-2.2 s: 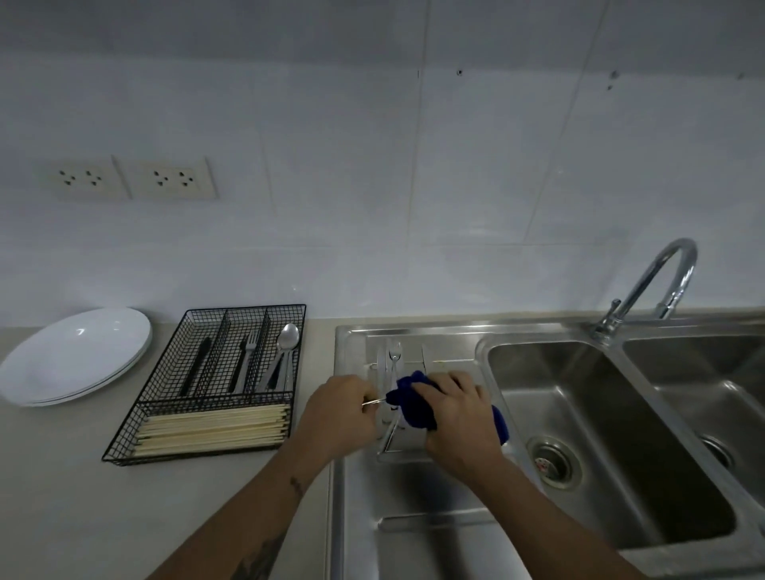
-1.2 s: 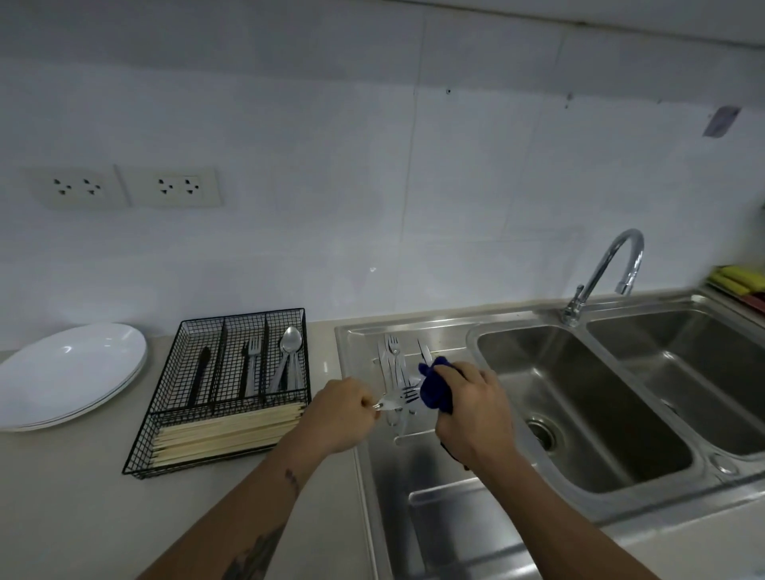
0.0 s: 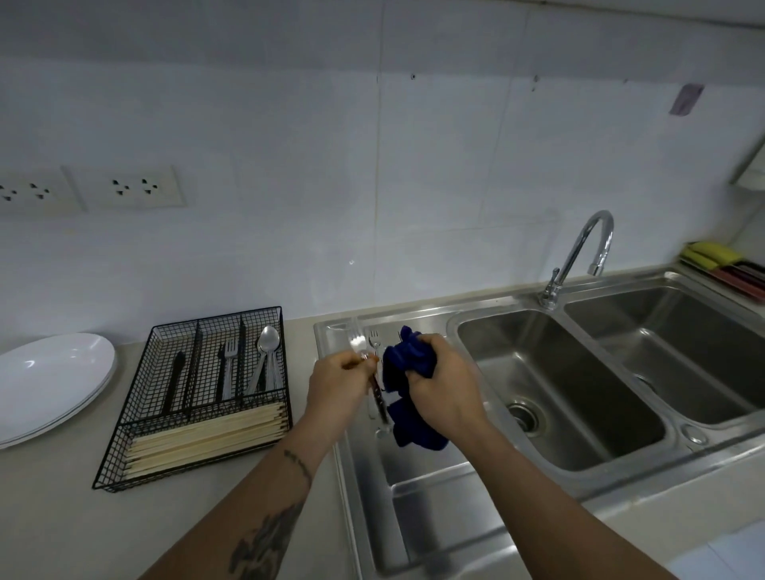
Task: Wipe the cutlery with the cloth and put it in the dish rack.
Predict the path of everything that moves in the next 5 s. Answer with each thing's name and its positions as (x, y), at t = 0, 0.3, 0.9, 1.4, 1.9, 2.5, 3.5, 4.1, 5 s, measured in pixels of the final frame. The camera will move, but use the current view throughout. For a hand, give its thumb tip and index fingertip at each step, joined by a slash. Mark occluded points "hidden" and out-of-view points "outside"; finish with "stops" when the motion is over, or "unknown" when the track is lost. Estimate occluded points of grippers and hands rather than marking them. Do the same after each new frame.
blue cloth: (409, 385) (396, 391) (415, 389) (380, 378) (336, 388) (322, 372) (429, 392) (448, 410) (453, 431)
metal fork: (369, 372) (360, 363) (352, 373) (338, 365) (316, 368) (223, 372) stops
metal fork: (385, 409) (385, 409) (385, 409) (385, 409) (385, 409) (385, 409) (385, 409) (390, 391) (388, 405)
left hand: (373, 360)/(378, 370) (357, 361)/(360, 356) (353, 371)/(352, 366) (333, 360)/(341, 366) (315, 369)/(315, 372) (212, 350)/(226, 358) (355, 376)/(365, 368) (396, 389)/(393, 382) (393, 405)/(390, 405)
right hand: (413, 373)/(410, 342) (401, 409)/(399, 362) (418, 405)/(418, 364) (383, 380)/(383, 341) (345, 424)/(330, 375) (332, 399)/(317, 357) (434, 413)/(423, 372) (435, 436)/(426, 396) (451, 447)/(440, 413)

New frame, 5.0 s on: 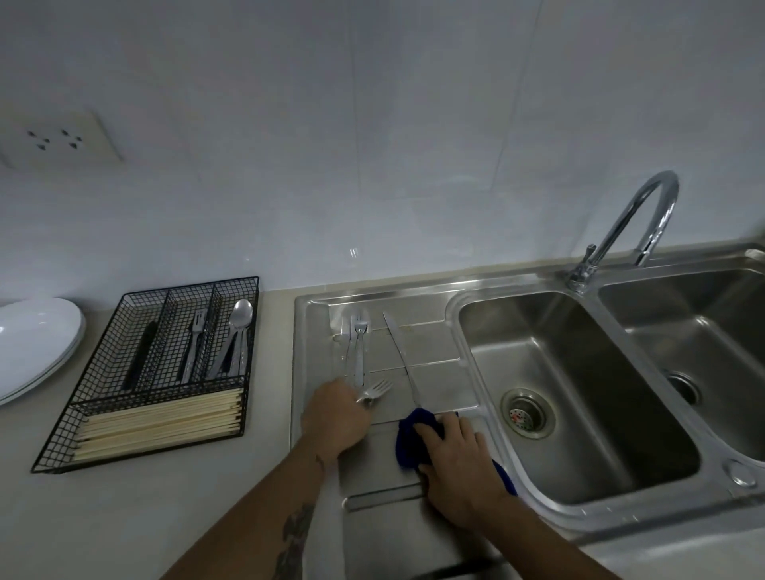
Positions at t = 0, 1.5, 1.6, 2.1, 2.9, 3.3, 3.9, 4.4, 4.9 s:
blue cloth: (424, 442) (389, 439) (391, 440) (361, 426) (384, 432) (352, 416) (386, 401) (347, 408) (361, 427)
metal fork: (360, 399) (316, 435) (313, 436) (317, 441) (315, 443) (329, 422) (331, 412) (307, 389) (293, 390)
left hand: (361, 404)/(356, 405) (300, 435)/(316, 433) (294, 433)/(311, 432) (307, 436)/(320, 436) (313, 447)/(317, 445) (323, 419)/(337, 416) (328, 416)/(335, 422) (303, 389)/(312, 389) (282, 379)/(285, 379)
right hand: (419, 462)/(413, 419) (393, 467)/(386, 420) (398, 449)/(395, 400) (363, 465)/(359, 417) (395, 454)/(387, 416) (360, 427)/(353, 387) (392, 415)/(395, 371) (347, 446)/(346, 395) (367, 445)/(364, 395)

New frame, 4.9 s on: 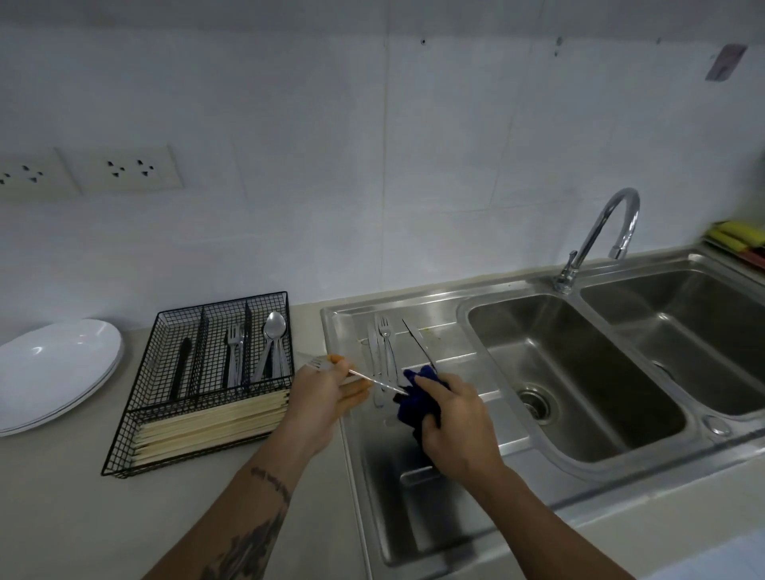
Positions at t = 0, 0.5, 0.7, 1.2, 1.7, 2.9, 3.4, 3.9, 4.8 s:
blue cloth: (418, 402) (361, 383) (342, 382) (348, 374) (407, 365) (438, 398) (440, 403) (453, 387) (429, 361)
metal fork: (356, 374) (335, 364) (314, 367) (233, 350) stops
metal fork: (387, 349) (387, 349) (387, 349) (387, 349) (387, 349) (387, 349) (390, 356) (393, 372) (377, 395)
left hand: (347, 364)/(351, 364) (325, 359)/(336, 365) (305, 362)/(318, 369) (216, 332)/(233, 344) (242, 358)/(244, 346) (403, 373)/(393, 360) (406, 378)/(390, 359) (391, 380)/(391, 384) (360, 392)/(368, 391)
right hand: (426, 416)/(418, 374) (373, 411)/(357, 370) (352, 404)/(338, 366) (356, 375)/(339, 352) (414, 369)/(403, 344) (452, 435)/(441, 404) (447, 436)/(438, 398) (455, 394)/(445, 365) (440, 387)/(425, 344)

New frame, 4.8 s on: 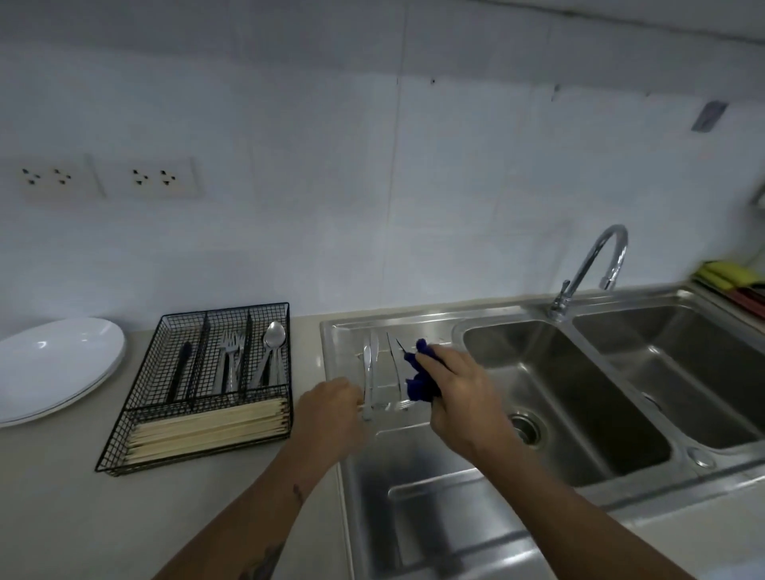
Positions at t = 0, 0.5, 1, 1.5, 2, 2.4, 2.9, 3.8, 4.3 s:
blue cloth: (423, 375) (403, 407) (445, 398) (406, 414) (420, 410) (370, 405) (351, 408) (431, 388) (442, 417)
metal fork: (371, 407) (365, 409) (371, 412) (363, 382) (366, 384) (343, 373) (277, 371) (233, 362) (233, 362)
left hand: (355, 403)/(363, 402) (370, 399)/(371, 410) (361, 423)/(375, 428) (360, 379)/(366, 379) (360, 373)/(363, 379) (339, 367)/(345, 374) (263, 359)/(271, 367) (316, 368)/(326, 362) (373, 399)/(364, 392)
right hand: (432, 401)/(420, 359) (412, 438)/(398, 393) (455, 423)/(440, 387) (414, 438)/(401, 391) (422, 430)/(415, 390) (373, 442)/(362, 393) (361, 423)/(345, 389) (435, 403)/(431, 368) (451, 434)/(440, 408)

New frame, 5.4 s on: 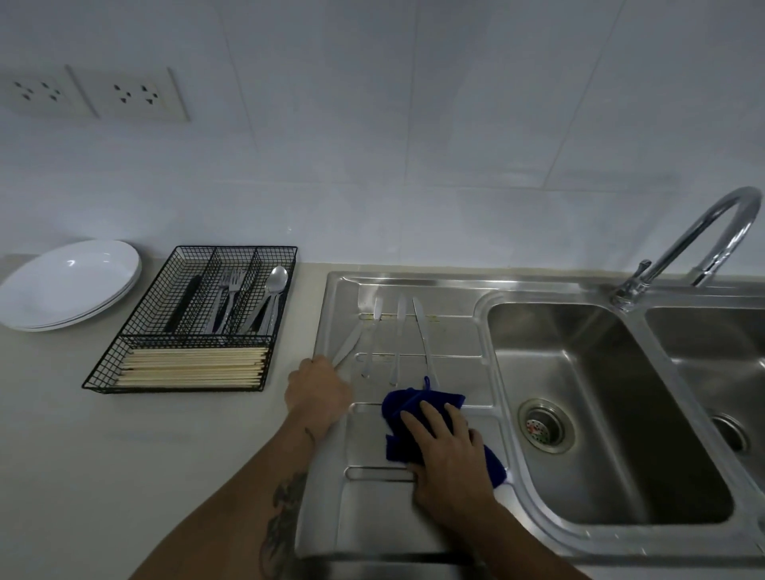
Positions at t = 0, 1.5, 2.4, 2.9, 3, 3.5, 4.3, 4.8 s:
blue cloth: (424, 425) (409, 388) (408, 390) (365, 380) (351, 365) (299, 339) (289, 328) (359, 333)
metal table knife: (335, 362) (319, 390) (313, 387) (296, 341) (293, 333) (268, 306) (173, 293) (188, 300)
left hand: (337, 383)/(326, 372) (308, 376)/(324, 383) (321, 388)/(331, 393) (314, 342)/(315, 341) (315, 335)/(319, 335) (275, 308)/(282, 316) (173, 296)/(184, 301) (190, 305)/(189, 303)
right hand: (413, 468)/(404, 410) (408, 401)/(421, 351) (420, 389)/(422, 345) (362, 409)/(372, 354) (352, 406)/(354, 350) (309, 374)/(298, 326) (297, 345)/(289, 309) (372, 353)/(372, 316)

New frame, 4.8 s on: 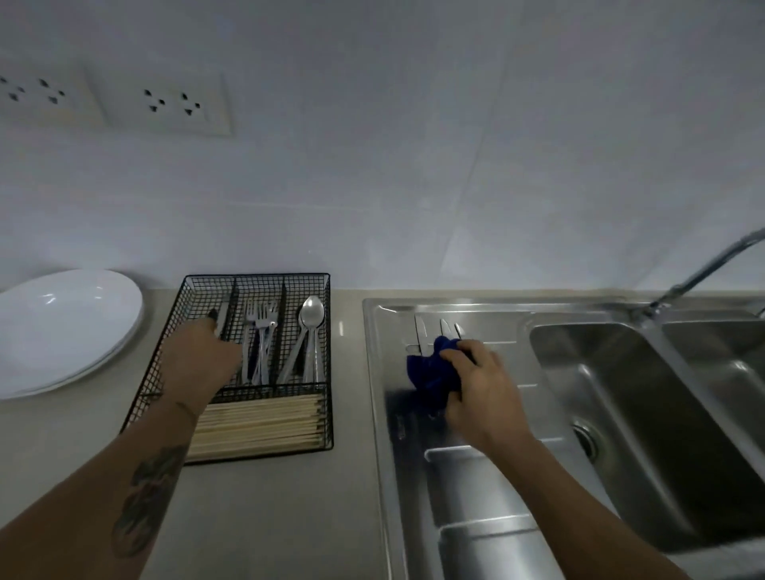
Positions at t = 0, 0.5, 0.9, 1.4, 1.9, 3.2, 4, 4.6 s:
blue cloth: (434, 374) (492, 430) (505, 444) (499, 457) (519, 470) (481, 461) (521, 464) (518, 418)
metal table knife: (422, 336) (422, 336) (428, 357) (433, 385) (434, 403) (449, 454) (451, 464) (483, 461)
left hand: (226, 351)/(220, 348) (414, 382)/(421, 381) (437, 394)/(424, 366) (432, 416)/(422, 411) (417, 415)/(419, 421) (441, 450)/(440, 474) (431, 457)/(445, 475) (476, 465)/(499, 478)
right hand: (452, 397)/(446, 355) (500, 444)/(517, 402) (520, 456)/(523, 429) (508, 476)/(514, 443) (531, 510)/(518, 435) (496, 518)/(489, 438) (541, 488)/(539, 425) (535, 474)/(537, 409)

